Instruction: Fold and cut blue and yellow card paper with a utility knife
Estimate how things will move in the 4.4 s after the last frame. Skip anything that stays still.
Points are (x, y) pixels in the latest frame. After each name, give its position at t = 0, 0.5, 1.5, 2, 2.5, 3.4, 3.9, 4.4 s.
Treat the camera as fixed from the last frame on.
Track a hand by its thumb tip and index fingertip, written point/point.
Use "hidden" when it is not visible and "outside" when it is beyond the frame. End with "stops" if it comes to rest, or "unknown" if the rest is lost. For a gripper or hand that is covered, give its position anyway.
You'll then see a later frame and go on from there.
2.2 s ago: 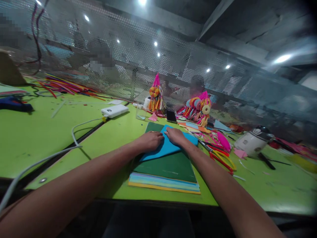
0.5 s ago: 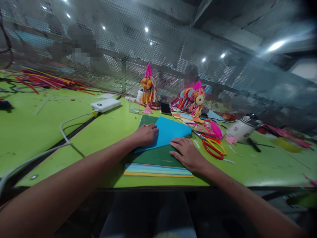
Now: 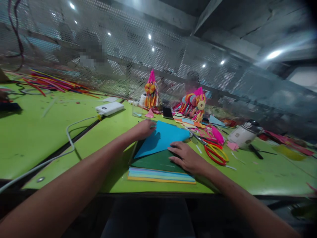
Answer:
left hand: (155, 128)/(156, 128) (163, 153)/(157, 154) (160, 149)/(155, 153) (162, 151)/(157, 153) (164, 143)/(162, 147) (161, 138)/(166, 139) (161, 140)/(164, 140) (157, 131)/(158, 131)
right hand: (170, 159)/(167, 149) (166, 160)/(163, 152) (185, 140)/(182, 140) (179, 137)/(182, 130) (182, 131)/(182, 128) (149, 168)/(147, 162) (136, 190)/(130, 175) (174, 148)/(166, 143)

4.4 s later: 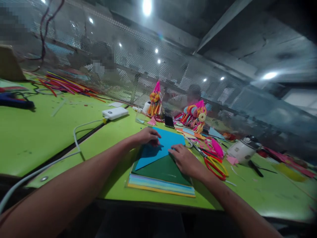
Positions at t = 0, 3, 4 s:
blue card paper sheet: (160, 145) (165, 143) (177, 147)
left hand: (159, 139)/(161, 139) (147, 142)/(145, 138) (172, 151)/(170, 142)
right hand: (175, 158)/(168, 152) (198, 137)/(196, 135) (197, 158)/(193, 156)

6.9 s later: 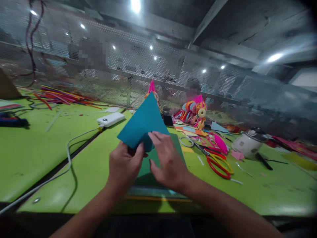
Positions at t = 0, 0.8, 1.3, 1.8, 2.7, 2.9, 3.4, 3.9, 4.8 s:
blue card paper sheet: (146, 125) (158, 158) (163, 167) (162, 152) (161, 153) (162, 154) (161, 155) (161, 154) (160, 153)
left hand: (145, 144)/(140, 150) (143, 161)/(148, 156) unknown
right hand: (154, 155)/(150, 131) (186, 166)/(180, 163) (187, 176)/(181, 169) unknown

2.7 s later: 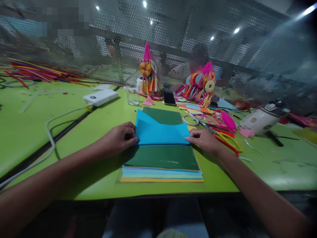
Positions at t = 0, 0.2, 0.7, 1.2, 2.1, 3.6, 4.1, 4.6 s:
left hand: (140, 139)/(131, 144) (140, 140)/(131, 143) (140, 142)/(131, 144) (140, 141)/(131, 143) (139, 140)/(131, 143) (139, 140)/(138, 131) (141, 145)/(155, 144) (143, 148)/(157, 145)
right hand: (185, 139)/(194, 144) (185, 139)/(193, 144) (185, 139)/(195, 144) (185, 138)/(193, 144) (186, 139)/(194, 143) (187, 140)/(186, 127) (181, 142)/(163, 142) (176, 144)/(158, 145)

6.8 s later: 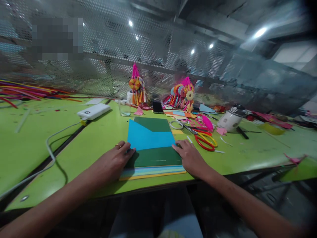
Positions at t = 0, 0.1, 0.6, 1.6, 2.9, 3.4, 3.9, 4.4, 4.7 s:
blue card paper sheet: (149, 138) (149, 138) (149, 138) (150, 140) (145, 143) (146, 143) (150, 143) stops
red and black utility knife: hidden hidden hidden hidden hidden hidden (197, 127) (215, 124) (185, 143)
left hand: (126, 165)/(137, 153) (126, 164)/(136, 153) (123, 156)/(133, 152) (125, 153)/(130, 154) (135, 139)/(134, 143) (142, 137)/(140, 135) (142, 140)/(144, 141) (140, 147)/(145, 151) unknown
right hand: (181, 153)/(171, 147) (182, 153)/(173, 146) (185, 144)/(179, 141) (153, 142)/(149, 135) (199, 120)/(198, 125) (205, 126)/(206, 130) (200, 131)/(199, 131) (218, 129)/(217, 125) (190, 148)/(184, 142)

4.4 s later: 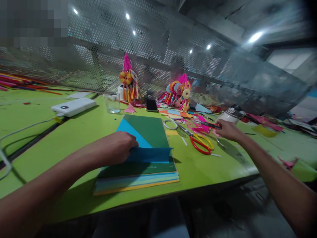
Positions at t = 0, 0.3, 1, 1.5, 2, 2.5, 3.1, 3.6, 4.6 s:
red and black utility knife: (212, 125) (180, 146) (187, 153) (182, 154) (182, 156) (182, 159) (182, 161) (176, 160) (169, 162)
right hand: (215, 131)/(214, 127) (185, 152)/(179, 145) (192, 157)/(183, 150) (189, 158)/(181, 152) (188, 159)/(181, 153) (189, 161)/(182, 155) (189, 163)/(182, 157) (183, 163)/(177, 158) (172, 165)/(175, 163)

